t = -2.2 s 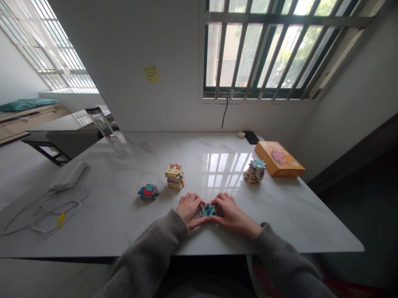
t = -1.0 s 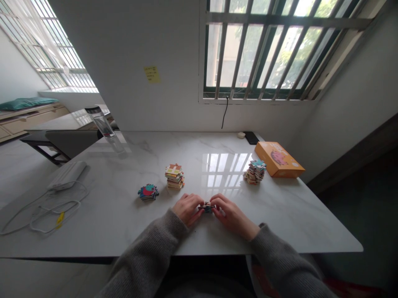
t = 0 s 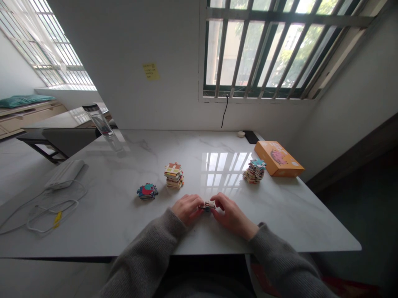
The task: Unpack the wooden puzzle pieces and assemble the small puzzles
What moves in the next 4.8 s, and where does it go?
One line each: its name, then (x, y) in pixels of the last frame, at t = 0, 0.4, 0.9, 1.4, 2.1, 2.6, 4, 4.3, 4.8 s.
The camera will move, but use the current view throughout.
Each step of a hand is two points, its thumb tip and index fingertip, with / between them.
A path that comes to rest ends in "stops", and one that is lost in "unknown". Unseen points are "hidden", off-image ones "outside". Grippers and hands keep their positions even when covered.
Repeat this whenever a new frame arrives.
small stack of blue puzzle pieces: (208, 206) (208, 206) (207, 205) (146, 193) (145, 188) (145, 187) (148, 191) stops
left hand: (202, 208)/(202, 208) (202, 207)/(203, 204) (202, 210)/(208, 212) (149, 200)/(150, 200) (139, 190)/(143, 190) (141, 191)/(142, 191) (143, 199)/(154, 186) (144, 200)/(155, 185) (147, 201)/(157, 189)
right hand: (215, 209)/(211, 204) (212, 208)/(209, 197) (208, 201)/(211, 198) (207, 202)/(205, 196) (209, 202)/(206, 194) (210, 200)/(207, 193) (212, 197)/(210, 187) stops

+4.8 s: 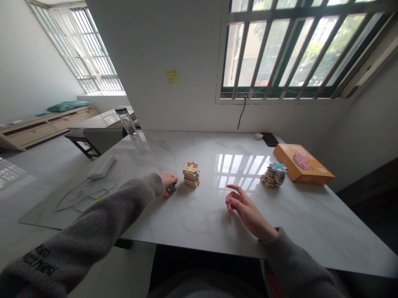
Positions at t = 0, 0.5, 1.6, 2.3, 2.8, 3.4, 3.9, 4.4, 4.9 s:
left hand: (166, 196)/(175, 186) (168, 192)/(176, 174) (192, 184)/(192, 176) (183, 175)/(177, 164) (195, 178)/(192, 162) (193, 184)/(207, 163) (191, 182)/(206, 165) (187, 178)/(199, 169) (189, 176)/(199, 164)
right hand: (229, 197)/(227, 188) (228, 198)/(227, 189) (218, 202)/(213, 195) (193, 190)/(200, 164) (196, 187)/(201, 164) (195, 190)/(201, 164) (197, 190)/(202, 165) (199, 186)/(203, 165) (205, 180)/(204, 165)

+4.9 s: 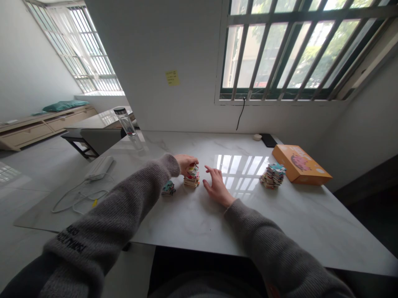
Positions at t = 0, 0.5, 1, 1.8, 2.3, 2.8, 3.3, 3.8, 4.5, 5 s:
pink-topped stack of puzzle pieces: (193, 169) (208, 172) (222, 175) (224, 175) stops
red-topped stack of puzzle pieces: (192, 177) hidden hidden (193, 176) (190, 172) (203, 177) (219, 183) (223, 187) (224, 170) (225, 171)
left hand: (189, 176)/(199, 165) (208, 180)/(225, 166) (206, 179)/(212, 164) (188, 182)/(199, 172) (188, 179)/(195, 168) unknown
right hand: (205, 180)/(204, 166) (213, 175)/(210, 167) (222, 174)/(222, 170) (229, 170)/(230, 163) (230, 169)/(230, 162) (209, 179)/(206, 175) (217, 185)/(216, 176) (223, 193)/(220, 182) (225, 168)/(224, 166) (202, 199)/(198, 196)

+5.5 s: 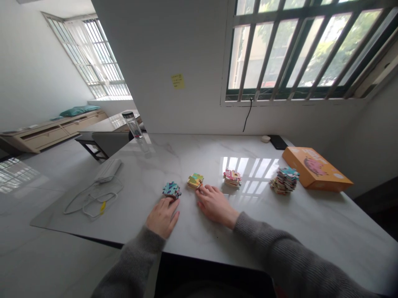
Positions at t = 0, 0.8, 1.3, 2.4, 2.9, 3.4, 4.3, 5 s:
small stack of blue puzzle pieces: (172, 190) (167, 172) stops
red-topped stack of puzzle pieces: (232, 175) (232, 175) (232, 175) (232, 175) (232, 175) (227, 176) (226, 178) (227, 189)
green and yellow stack of puzzle pieces: (196, 180) (184, 171) (183, 169) (177, 168) stops
left hand: (176, 210)/(180, 200) (176, 189)/(175, 181) (177, 190)/(177, 183) (197, 173)/(195, 165) (209, 178)/(209, 170) (233, 178)/(225, 171) (230, 184)/(225, 175) (227, 198)/(226, 179)
right hand: (198, 202)/(195, 193) (190, 187)/(186, 182) (195, 195)/(190, 186) (215, 211)/(206, 200) (245, 180)/(239, 174) (236, 175)/(236, 172) (230, 182)/(232, 174) (228, 192)/(228, 171)

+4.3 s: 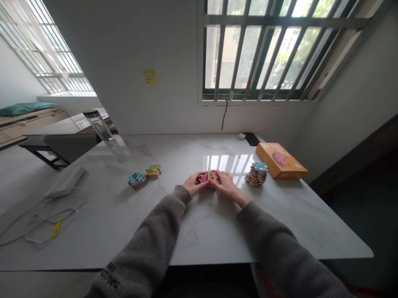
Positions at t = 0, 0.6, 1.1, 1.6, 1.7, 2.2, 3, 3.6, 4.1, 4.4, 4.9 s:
red-topped stack of puzzle pieces: (205, 177) (206, 189) (205, 192) (203, 191) (203, 186) (206, 181) (201, 182) (206, 189) stops
left hand: (209, 183)/(205, 174) (207, 197)/(206, 178) (209, 200)/(206, 176) (207, 196)/(201, 171) (207, 191)/(201, 171) (209, 188)/(205, 175) (206, 184)/(203, 173) (210, 198)/(210, 183) (212, 197)/(209, 184) stops
right hand: (209, 180)/(211, 172) (207, 191)/(206, 170) (208, 181)/(204, 171) (207, 184)/(205, 171) (209, 180)/(206, 172) (212, 175)/(207, 174) (208, 183)/(207, 171) (209, 185)/(205, 180) (211, 183)/(206, 178) stops

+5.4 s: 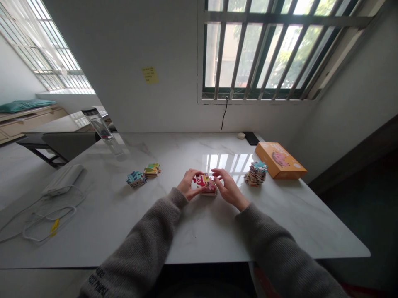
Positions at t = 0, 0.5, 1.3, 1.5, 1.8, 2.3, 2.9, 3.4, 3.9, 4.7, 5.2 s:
pink-topped stack of puzzle pieces: (210, 188) (208, 187) (216, 170) stops
red-topped stack of puzzle pieces: (200, 180) (193, 178) (200, 190) (200, 187) (197, 188) (199, 189) (201, 191) (191, 189) (191, 189) (190, 185) (196, 196)
pink and purple puzzle piece: hidden hidden hidden hidden hidden hidden hidden (211, 190) (210, 189) (197, 201) (198, 200)
left hand: (207, 188)/(204, 175) (199, 185)/(195, 173) (205, 198)/(203, 184) (204, 196)/(202, 182) (203, 195)/(202, 182) (202, 197)/(199, 185) (200, 198)/(199, 187) (189, 194)/(188, 184) (189, 194)/(190, 184) (188, 189)/(188, 180) (202, 208)/(201, 196)
right hand: (215, 178)/(211, 172) (208, 197)/(205, 171) (216, 178)/(218, 159) (215, 177)/(216, 160) (201, 186)/(200, 180) (202, 188)/(202, 184) (204, 199)/(204, 188) (213, 195)/(213, 188) (211, 193)/(209, 182) (204, 198)/(202, 192) (214, 197)/(216, 188)

